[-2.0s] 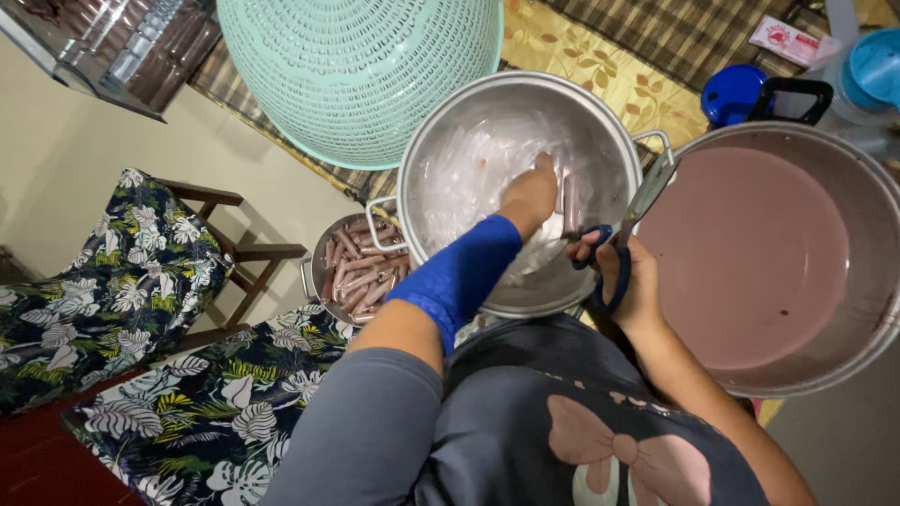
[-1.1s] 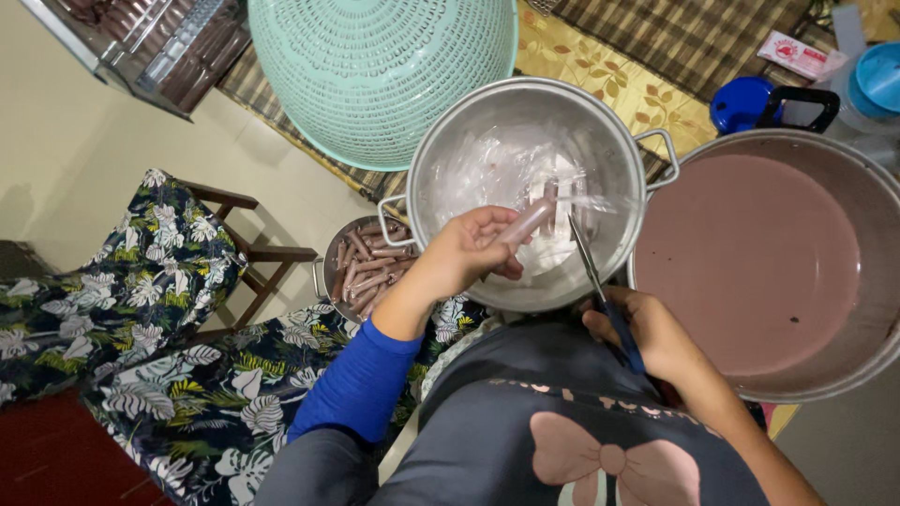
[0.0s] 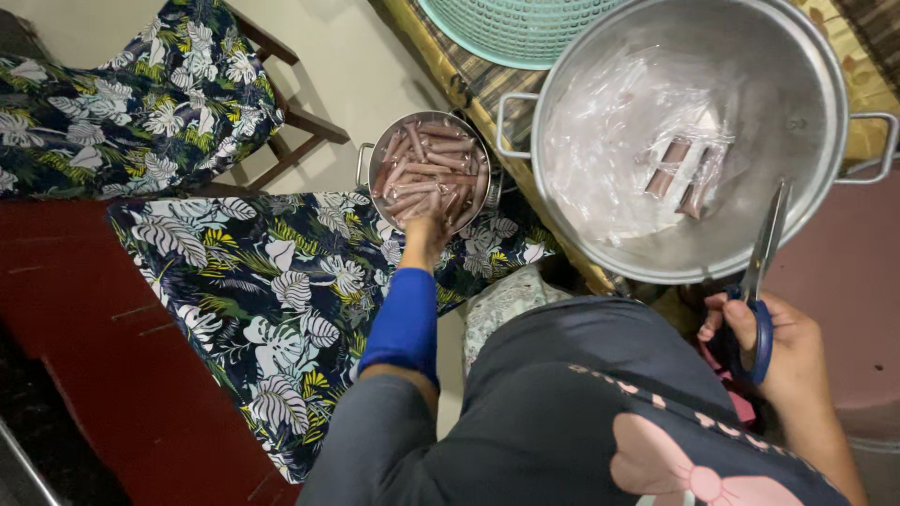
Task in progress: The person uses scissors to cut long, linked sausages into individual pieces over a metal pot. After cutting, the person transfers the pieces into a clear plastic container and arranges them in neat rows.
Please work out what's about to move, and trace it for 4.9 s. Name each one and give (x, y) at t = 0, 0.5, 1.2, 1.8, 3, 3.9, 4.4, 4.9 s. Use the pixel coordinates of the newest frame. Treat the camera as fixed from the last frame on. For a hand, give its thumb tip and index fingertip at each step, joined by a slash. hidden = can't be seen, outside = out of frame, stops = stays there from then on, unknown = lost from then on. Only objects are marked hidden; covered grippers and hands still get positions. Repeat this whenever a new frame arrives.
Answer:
blue-handled scissors: (752, 288) (745, 310) (760, 327) (754, 309) (732, 294) (708, 291) (744, 301) (754, 308)
pair of wrapped sausages: (685, 173) (685, 173) (682, 176) (692, 166) (675, 187) (656, 212) (509, 122) (411, 196)
left hand: (435, 184)/(442, 207) (466, 97)/(465, 88) (683, 178)/(690, 148) (710, 179)/(693, 161) (643, 220)/(654, 202) (615, 234)/(643, 213) (487, 158)/(516, 101) (426, 192)/(421, 193)
right hand: (730, 304)/(713, 305) (721, 319)/(707, 316) (736, 334)/(720, 329) (730, 320)/(719, 317) (706, 298)/(707, 310) (681, 302)/(690, 306) (721, 309)/(715, 319) (728, 317)/(725, 321)

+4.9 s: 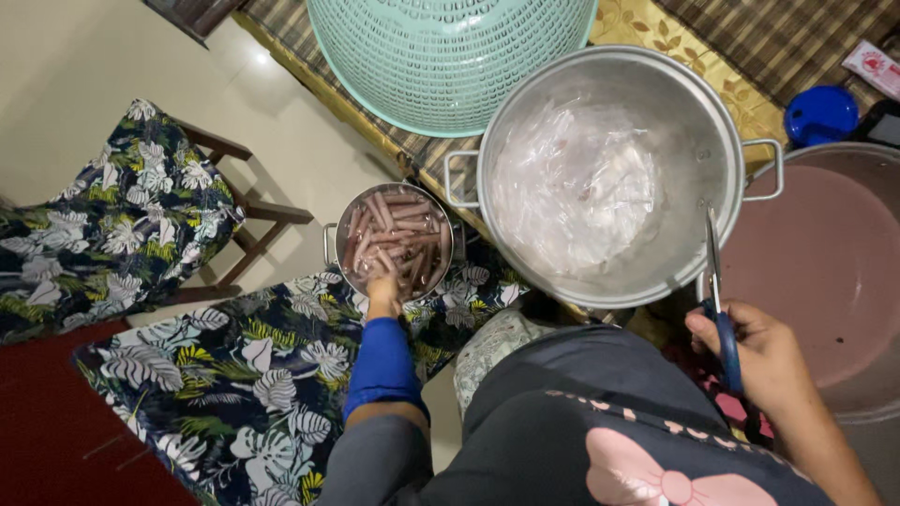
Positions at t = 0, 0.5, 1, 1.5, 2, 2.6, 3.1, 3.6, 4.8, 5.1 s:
blue-handled scissors: (719, 309) (718, 323) (738, 328) (721, 314) (703, 316) (655, 301) (639, 291) (615, 220) (573, 212) (573, 212)
wrapped pink sausage: hidden hidden hidden hidden (589, 163) (587, 195) (577, 224) (369, 240) hidden hidden
left hand: (396, 258)/(391, 260) (485, 174)/(476, 159) (570, 270)/(579, 239) (564, 155)/(563, 155) (569, 169)/(579, 154) (598, 212)/(601, 185) (588, 241)/(591, 216) (383, 230)/(385, 225) (344, 242)/(327, 233) (353, 253)/(348, 259)
right hand: (699, 322)/(697, 326) (693, 333)/(690, 330) (710, 340)/(706, 334) (695, 328)/(694, 321) (678, 332)/(677, 324) (637, 318)/(638, 327) (621, 304)/(628, 324) (624, 249)/(642, 238) (439, 233)/(446, 227) (455, 235)/(459, 243)

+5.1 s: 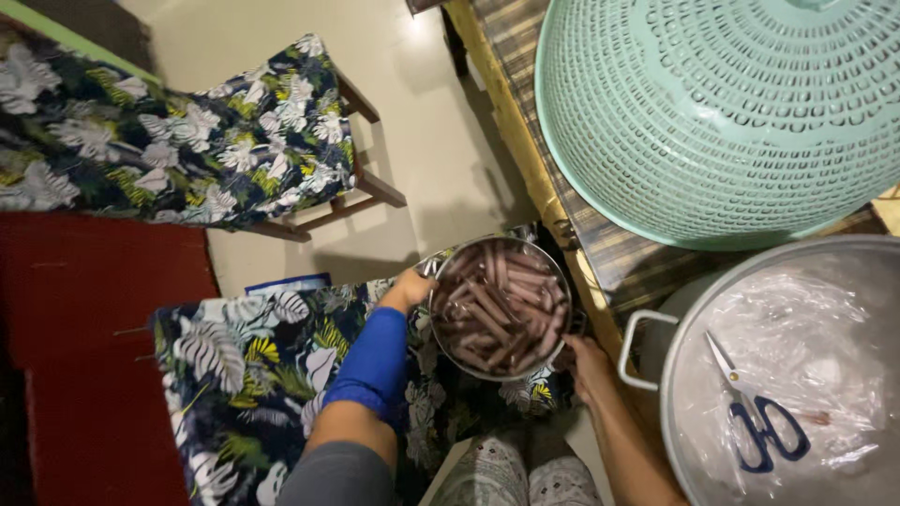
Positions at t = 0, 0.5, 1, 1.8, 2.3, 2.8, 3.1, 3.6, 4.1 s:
small metal pot of sausages: (499, 308) (491, 390) (515, 397) (196, 391) (313, 174) (446, 238) (462, 288) (473, 310) (476, 310)
left hand: (441, 282)/(431, 282) (408, 329)/(397, 337) (280, 242)/(287, 253) outside/(15, 286) (143, 15)/(165, 44) (402, 160)/(400, 165) (437, 226)/(436, 226) (441, 253)/(452, 257) (435, 271)/(442, 273)
right hand: (564, 326)/(562, 334) (582, 479)/(577, 468) outside (392, 497)/(397, 456) (467, 284)/(470, 286) (482, 304)/(484, 320) (479, 336)/(479, 364) (497, 354)/(506, 386) (498, 257)/(525, 279)

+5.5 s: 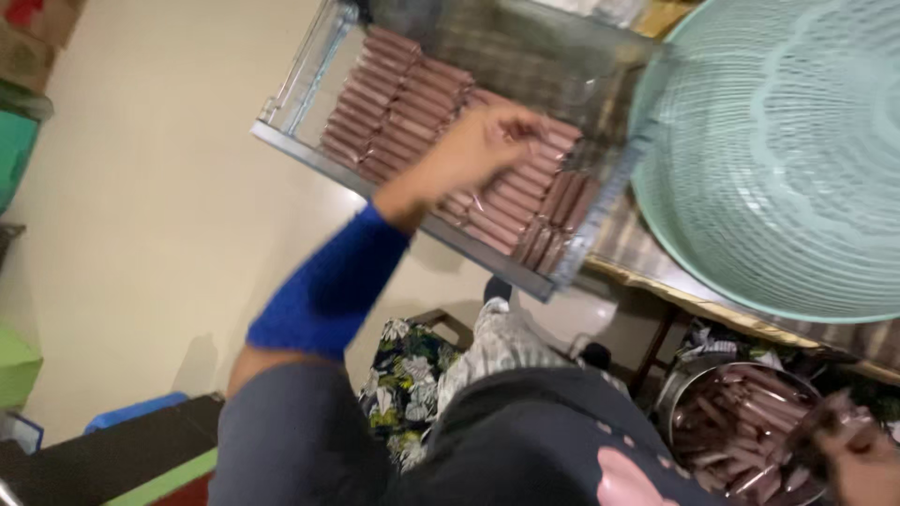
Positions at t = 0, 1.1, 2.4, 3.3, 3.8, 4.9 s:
small handful of sausages: (830, 429) (619, 195) (504, 77) (430, 108) (353, 156) hidden
left hand: (538, 149)/(547, 133) (448, 117)/(464, 80) (427, 87)/(443, 59) (319, 63)/(325, 40) (301, 113)/(301, 95) (335, 170)/(343, 168)
right hand: (802, 404)/(814, 415) (603, 211)/(633, 202) (487, 101)/(514, 78) (426, 127)/(429, 110) (349, 167)/(347, 158) (894, 495)/outside

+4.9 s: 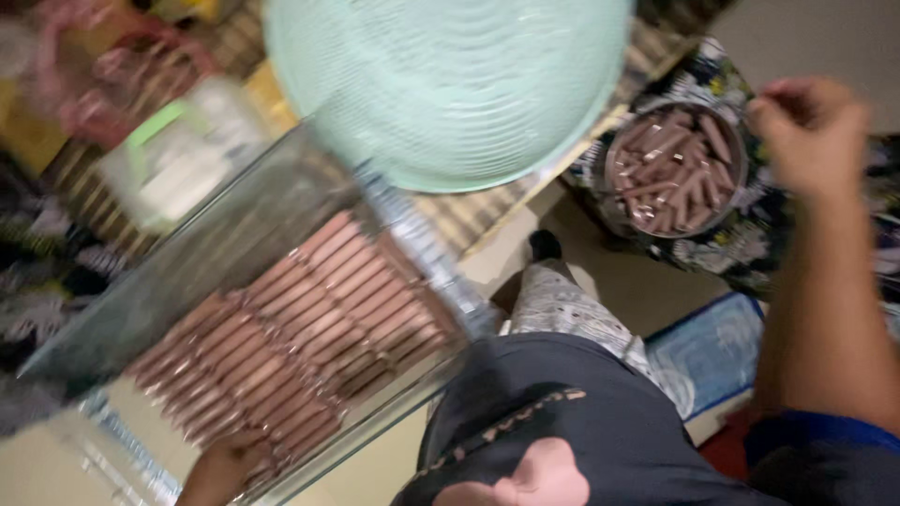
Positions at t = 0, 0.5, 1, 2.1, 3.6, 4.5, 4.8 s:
large handful of sausages: hidden hidden (712, 177) (698, 181) (692, 64) (142, 415) (163, 369)
dark flat-ended wrapped sausage: hidden hidden hidden hidden (621, 84) (188, 379) (181, 363)
left hand: (267, 446)/(268, 434) (387, 336)/(384, 320) (582, 245)/(582, 231) (648, 215)/(631, 203) (652, 108)/(644, 111) (204, 369)/(212, 360) (202, 367)/(208, 356)
right hand: (760, 107)/(766, 103) (622, 197)/(619, 187) (698, 180)/(702, 183) (663, 188)/(674, 176) (659, 100)/(670, 58) (183, 380)/(204, 370) (206, 337)/(208, 323)

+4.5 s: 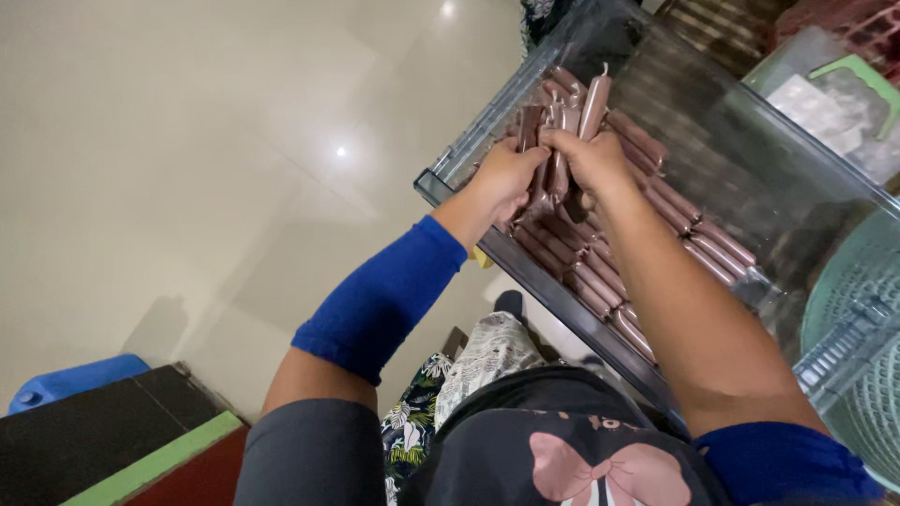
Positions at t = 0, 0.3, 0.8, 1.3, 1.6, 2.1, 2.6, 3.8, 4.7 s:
large handful of sausages: (574, 129) (583, 123) (529, 155) (514, 164) (523, 182) (513, 195) (507, 174) stops
dark flat-ended wrapped sausage: (530, 129) (540, 116) (467, 125) (432, 135) (439, 135) (442, 133) (440, 132) (443, 131) (434, 138)
left hand: (547, 146)/(551, 149) (544, 141)/(543, 139) (474, 156)/(471, 120) (452, 157)/(446, 131) (460, 160)/(452, 134) (461, 157)/(455, 131) (461, 156)/(453, 129) (462, 154)/(454, 130) (457, 162)/(448, 134)
right hand: (548, 134)/(550, 148) (569, 136)/(578, 132) (511, 197)/(512, 181) (509, 193)/(532, 181) (530, 213)/(544, 189) (520, 232)/(520, 190) (522, 197)/(523, 165) (541, 225)/(543, 217) (561, 223)/(584, 197)

